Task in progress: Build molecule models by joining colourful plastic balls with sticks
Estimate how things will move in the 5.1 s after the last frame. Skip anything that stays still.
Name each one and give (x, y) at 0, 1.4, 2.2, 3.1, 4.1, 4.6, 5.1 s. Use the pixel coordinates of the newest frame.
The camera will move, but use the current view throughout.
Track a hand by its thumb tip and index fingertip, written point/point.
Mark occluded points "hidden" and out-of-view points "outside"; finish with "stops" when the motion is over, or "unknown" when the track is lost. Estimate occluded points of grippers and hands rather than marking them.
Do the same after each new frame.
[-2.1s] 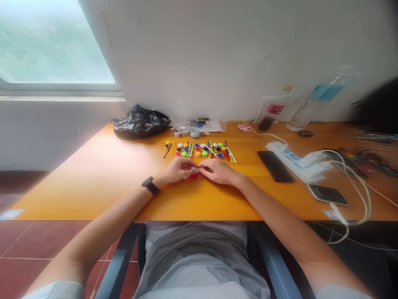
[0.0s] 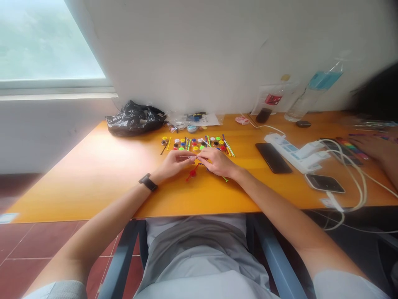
white ball with sticks: (193, 158) (192, 158) (192, 158) (191, 158) (192, 162) (193, 167) (193, 167)
green ball with stick: hidden hidden hidden hidden (217, 172) (211, 178) (211, 178)
left hand: (196, 161)/(198, 157) (195, 158)/(193, 156) (195, 158)/(194, 159) (195, 160)/(193, 155) (196, 163)/(192, 165) (184, 151)/(185, 148) (165, 148)/(164, 144)
right hand: (198, 158)/(198, 164) (198, 159)/(195, 164) (199, 159)/(197, 164) (198, 160)/(198, 166) (202, 155)/(207, 161) (200, 156)/(205, 162) (200, 160)/(202, 164)

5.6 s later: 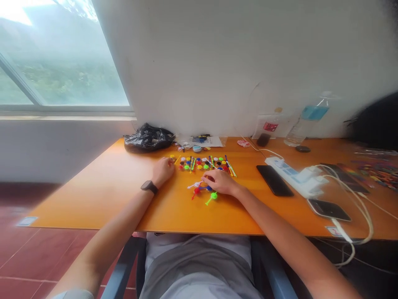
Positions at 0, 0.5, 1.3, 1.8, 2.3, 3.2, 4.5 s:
black stick: (173, 161) (171, 156) (171, 156) (179, 163) (188, 170) (189, 174) (191, 178)
left hand: (172, 165)/(173, 165) (170, 160)/(173, 159) (173, 162)/(176, 159) (186, 164)/(188, 160) (195, 172)/(200, 167) (195, 175)/(197, 176) (198, 182)/(199, 183)

